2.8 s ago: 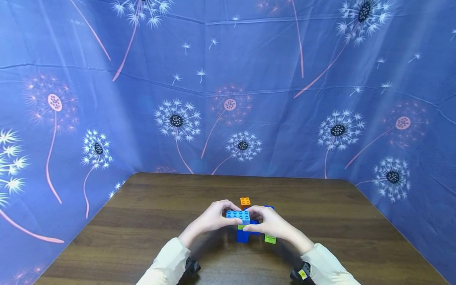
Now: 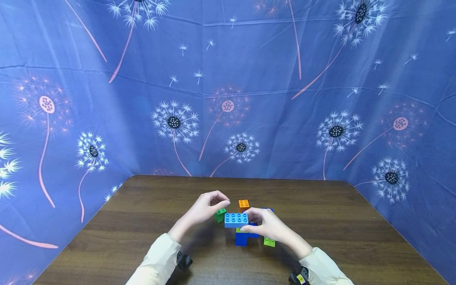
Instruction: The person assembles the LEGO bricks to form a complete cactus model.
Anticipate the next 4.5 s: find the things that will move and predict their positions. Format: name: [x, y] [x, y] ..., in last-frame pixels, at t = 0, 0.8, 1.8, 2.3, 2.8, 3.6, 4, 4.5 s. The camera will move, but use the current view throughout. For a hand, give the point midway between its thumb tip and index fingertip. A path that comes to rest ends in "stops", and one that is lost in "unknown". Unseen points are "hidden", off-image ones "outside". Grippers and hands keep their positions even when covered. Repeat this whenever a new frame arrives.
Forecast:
green square LEGO brick: [221, 215] [221, 215] [220, 214] [218, 214] [218, 214] [217, 209] [216, 208] [219, 205]
left hand: [233, 205] [223, 204] [224, 212] [224, 215] [223, 215] [221, 209] [221, 208] [222, 204]

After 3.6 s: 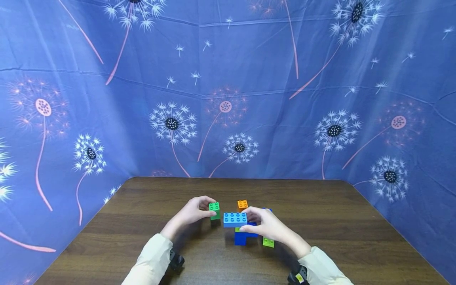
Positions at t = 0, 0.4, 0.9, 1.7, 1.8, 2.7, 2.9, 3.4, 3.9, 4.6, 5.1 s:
left hand: [219, 210] [219, 208] [220, 205] [223, 204] [223, 205] [226, 209] [227, 210] [228, 212] stops

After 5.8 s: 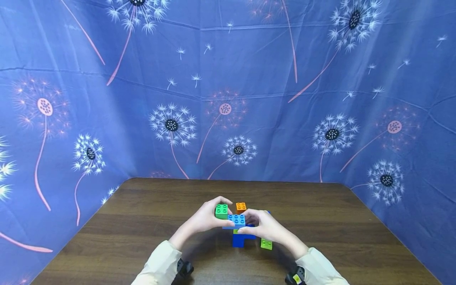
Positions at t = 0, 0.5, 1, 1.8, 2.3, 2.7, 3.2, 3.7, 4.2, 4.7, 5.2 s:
lime green flat LEGO piece: [266, 245] [266, 245] [266, 245] [266, 245] [266, 245] [266, 245] [266, 245] [267, 241] [268, 241] [268, 233] [267, 228]
right hand: [242, 228] [242, 227] [242, 227] [242, 228] [249, 229] [257, 231] [266, 235] [267, 243] [270, 246] [270, 238] [269, 232]

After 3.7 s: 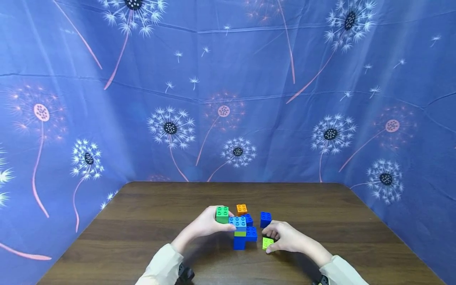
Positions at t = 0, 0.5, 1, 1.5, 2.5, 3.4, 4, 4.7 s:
lime green flat LEGO piece: [268, 243] [269, 243] [269, 235] [268, 230] [259, 227] [256, 229] stops
right hand: [269, 245] [271, 248] [271, 240] [270, 233] [261, 231] [258, 232] stops

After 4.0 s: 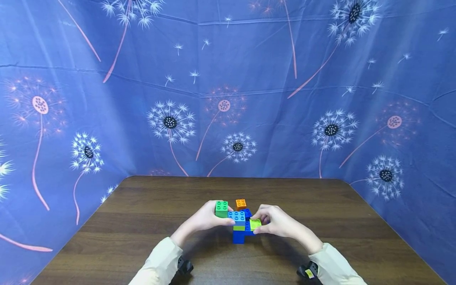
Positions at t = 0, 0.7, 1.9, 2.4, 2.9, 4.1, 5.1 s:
right hand: [257, 229] [257, 229] [266, 218] [265, 214] [265, 212] [268, 219] [267, 215]

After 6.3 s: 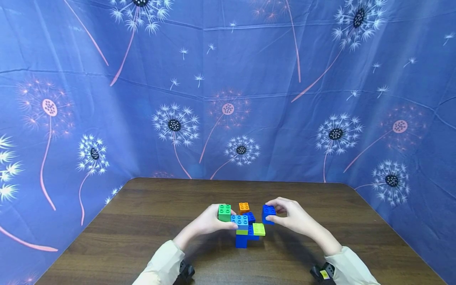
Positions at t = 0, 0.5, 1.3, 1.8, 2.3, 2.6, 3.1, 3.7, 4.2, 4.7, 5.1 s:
dark blue square LEGO brick: [269, 214] [266, 218] [266, 221] stops
right hand: [270, 214] [268, 218] [267, 223] [268, 225] [268, 225] [267, 226] [267, 225] [269, 224] [277, 223] [270, 214] [263, 215]

